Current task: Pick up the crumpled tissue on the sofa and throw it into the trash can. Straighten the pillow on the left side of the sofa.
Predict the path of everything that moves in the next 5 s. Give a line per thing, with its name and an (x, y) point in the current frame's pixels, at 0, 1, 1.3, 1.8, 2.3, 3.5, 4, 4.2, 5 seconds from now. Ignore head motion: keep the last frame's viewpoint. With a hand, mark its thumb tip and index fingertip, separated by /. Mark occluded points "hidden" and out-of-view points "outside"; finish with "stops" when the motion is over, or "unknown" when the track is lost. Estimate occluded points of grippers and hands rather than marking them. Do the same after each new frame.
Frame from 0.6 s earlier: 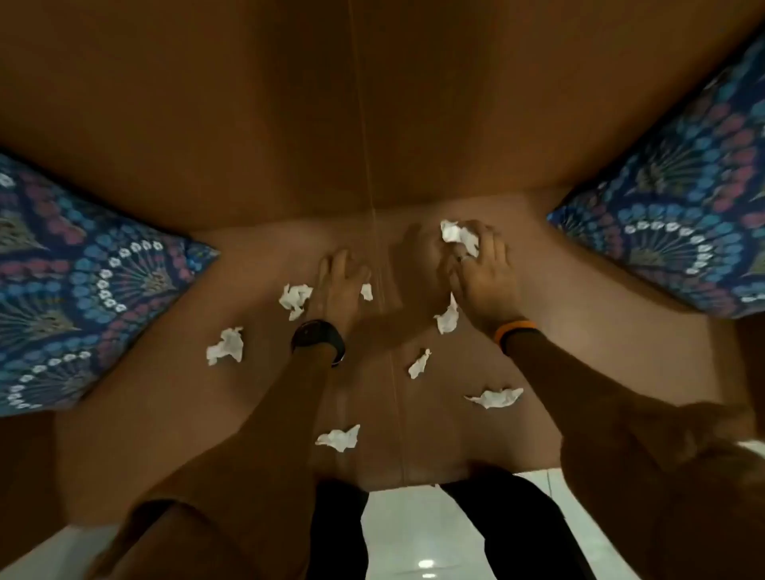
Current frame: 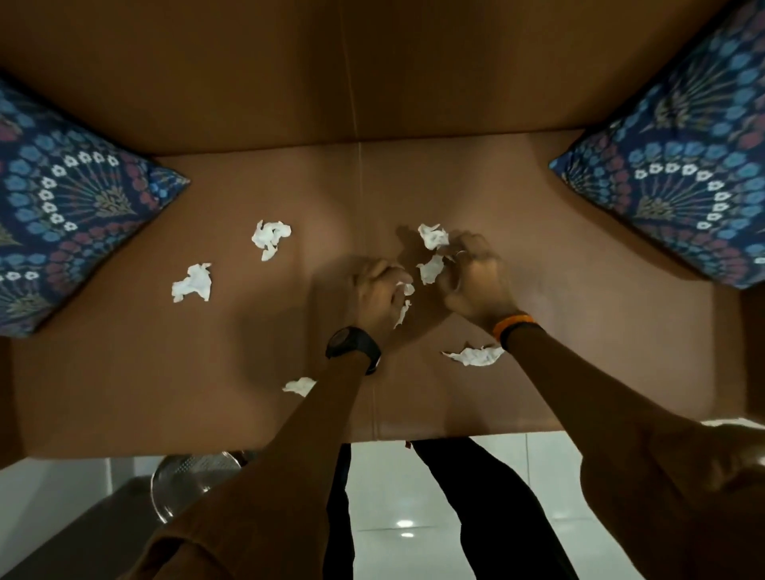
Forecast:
crumpled white tissue: (433, 236) (182, 479) (204, 469) hidden hidden hidden hidden hidden hidden
crumpled white tissue: (194, 283) (194, 283) (194, 283) (194, 283) (224, 278) (244, 470) (205, 462) hidden hidden
blue floral pillow: (66, 209) (66, 209) (66, 209) (66, 209) (66, 209) (66, 209) (31, 191) (16, 183) outside
left hand: (399, 290)/(408, 289) (191, 502)/(185, 486) (220, 479)/(200, 458) (182, 436)/(158, 410) (210, 294)/(210, 277) (252, 468)/(249, 458) (214, 475)/(197, 456) (193, 487)/(164, 467) outside
right hand: (447, 274)/(450, 265) (197, 501)/(192, 491) (216, 487)/(210, 466) (188, 433)/(186, 422) (271, 258)/(272, 251) (261, 466)/(248, 460) (217, 490)/(215, 456) (203, 490)/(194, 463) outside/(52, 132)

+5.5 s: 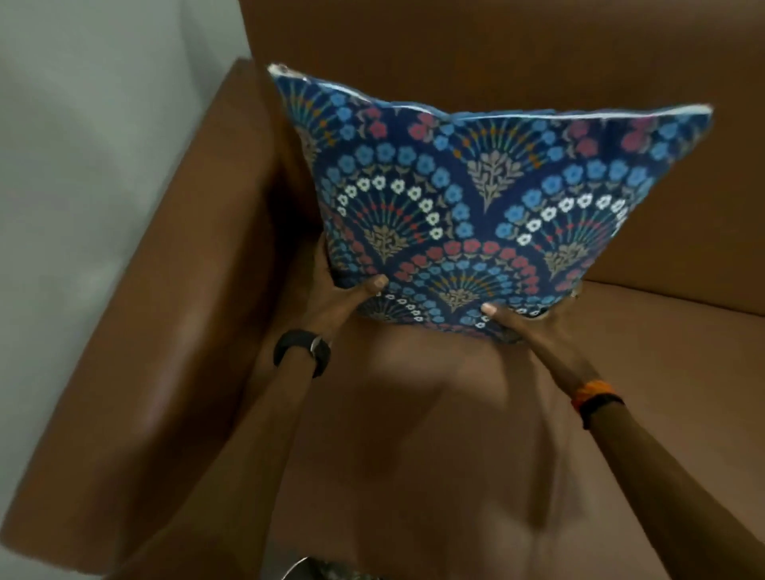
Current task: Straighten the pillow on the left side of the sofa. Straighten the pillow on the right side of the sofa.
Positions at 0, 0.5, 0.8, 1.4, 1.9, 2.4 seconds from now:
blue floral pillow: (381, 205) (452, 195) (420, 225) stops

